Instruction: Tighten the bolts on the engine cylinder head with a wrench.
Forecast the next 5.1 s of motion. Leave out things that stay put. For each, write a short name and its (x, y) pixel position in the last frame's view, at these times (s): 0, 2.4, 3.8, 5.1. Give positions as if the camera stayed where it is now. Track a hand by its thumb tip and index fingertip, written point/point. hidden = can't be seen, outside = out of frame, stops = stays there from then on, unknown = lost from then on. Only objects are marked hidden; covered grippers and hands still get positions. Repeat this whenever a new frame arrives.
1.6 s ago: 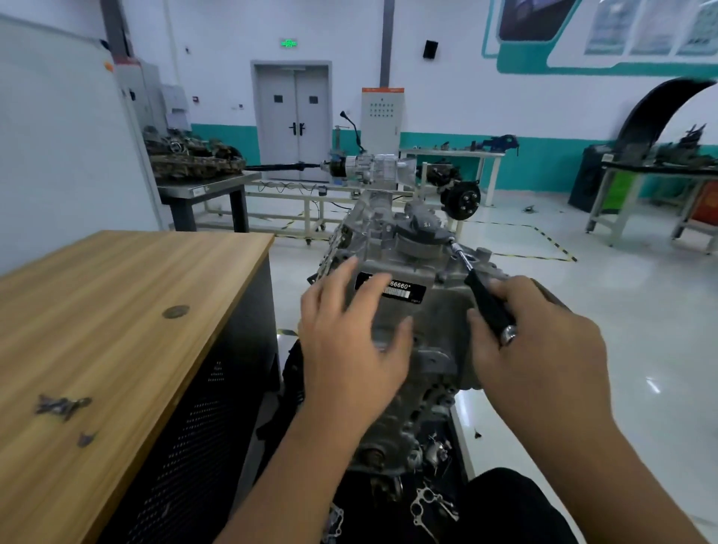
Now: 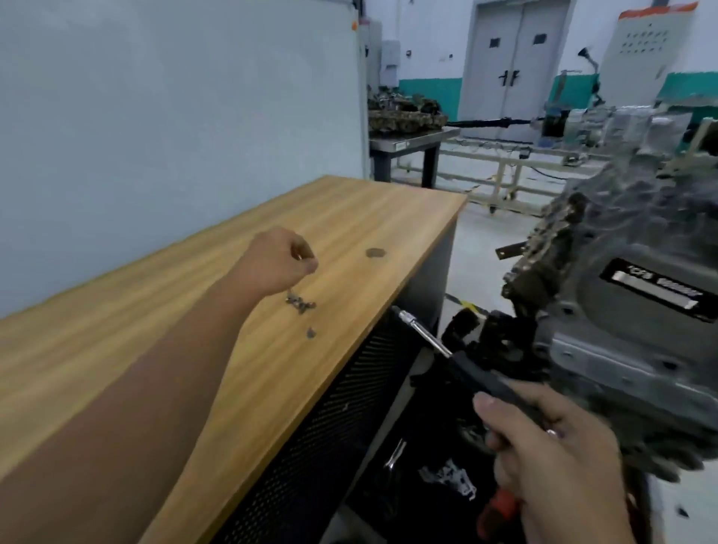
black-handled socket driver: (466, 370) hidden (706, 290) outside
small metal bolt: (311, 332) hidden (697, 203) (699, 194)

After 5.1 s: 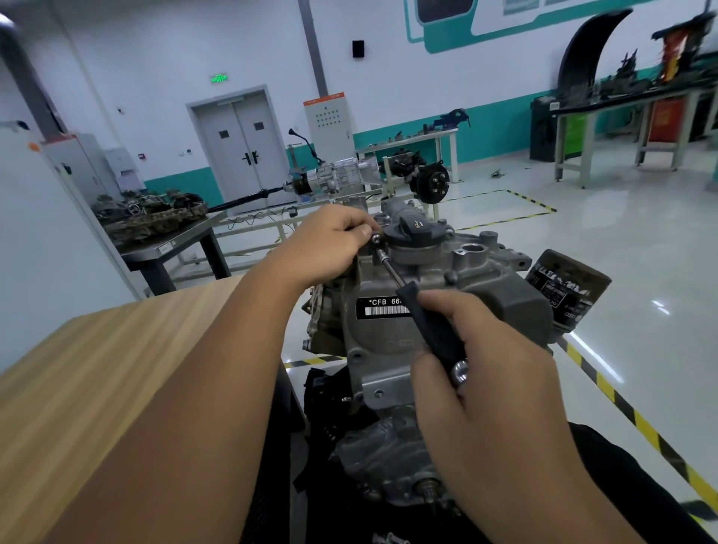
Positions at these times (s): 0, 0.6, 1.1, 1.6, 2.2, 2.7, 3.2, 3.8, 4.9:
black-handled socket driver: (417, 305) (420, 303) (458, 343) hidden hidden hidden hidden hidden hidden
left hand: (368, 225)/(384, 239) (372, 245)/(383, 237) (368, 240)/(382, 229) unknown
right hand: (415, 355)/(404, 299) (418, 352)/(406, 298) (457, 394)/(453, 341) unknown

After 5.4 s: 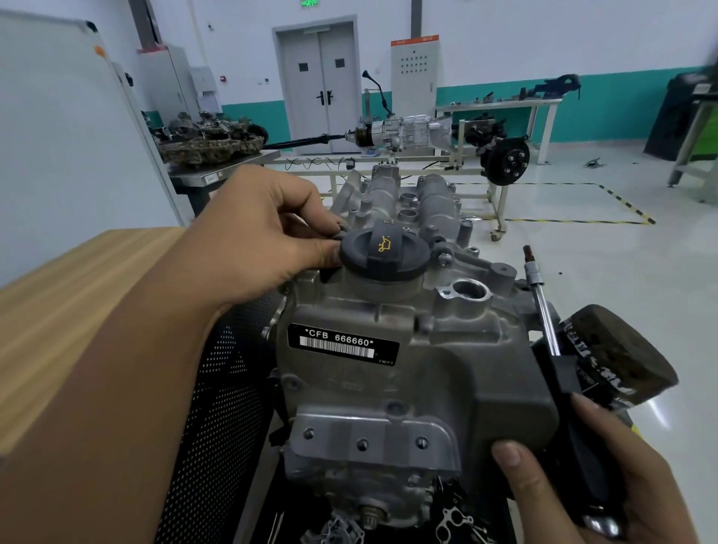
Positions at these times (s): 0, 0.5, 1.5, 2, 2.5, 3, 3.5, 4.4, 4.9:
small metal bolt: hidden hidden hidden hidden hidden hidden (341, 224) (262, 248) (219, 261)

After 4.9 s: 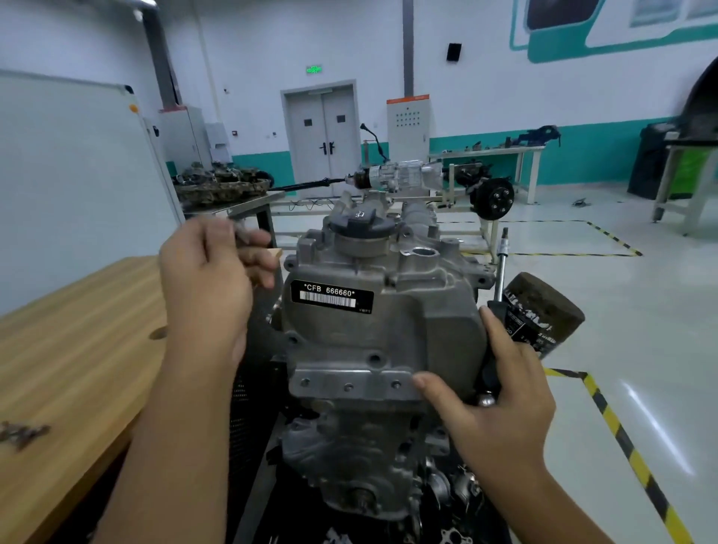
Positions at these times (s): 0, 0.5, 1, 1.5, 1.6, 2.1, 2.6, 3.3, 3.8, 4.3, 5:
small metal bolt: (240, 233) (269, 316) hidden hidden hidden hidden hidden hidden hidden hidden hidden
left hand: (219, 223)/(245, 232) (265, 320)/(286, 322) (270, 213)/(286, 199) (404, 217)/(407, 206) (411, 221)/(427, 211) (410, 228)/(415, 222) (406, 239)/(403, 219) (397, 214)/(414, 217) (404, 227)/(416, 229) (397, 227)/(414, 246) (395, 226)/(418, 232)
right hand: (422, 375)/(479, 307) (407, 355)/(469, 302) (404, 358)/(465, 299) (399, 360)/(464, 301) (400, 365)/(466, 302) (404, 363)/(467, 303) (406, 358)/(467, 302) (406, 356)/(464, 303) (406, 357)/(469, 305) stops

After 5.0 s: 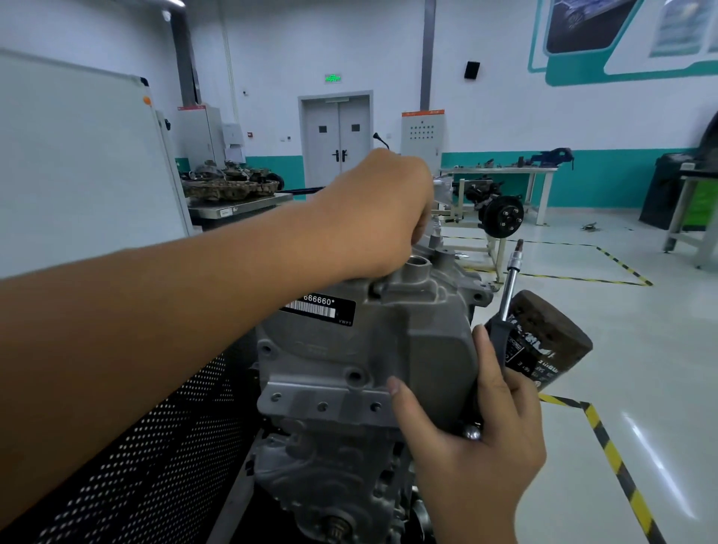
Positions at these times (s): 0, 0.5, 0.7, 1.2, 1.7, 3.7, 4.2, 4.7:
black-handled socket driver: (499, 331) (503, 336) (509, 334) (520, 345) (526, 353) hidden hidden hidden
left hand: (391, 232)/(415, 240) (373, 234)/(381, 245) (382, 234)/(389, 244) (392, 235)/(396, 230) (395, 230)/(379, 232) unknown

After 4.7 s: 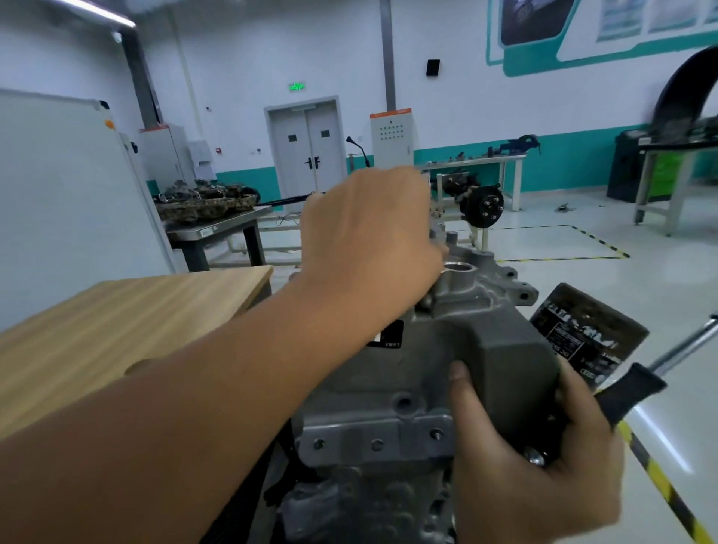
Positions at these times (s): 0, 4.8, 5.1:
black-handled socket driver: hidden (450, 178) (441, 200)

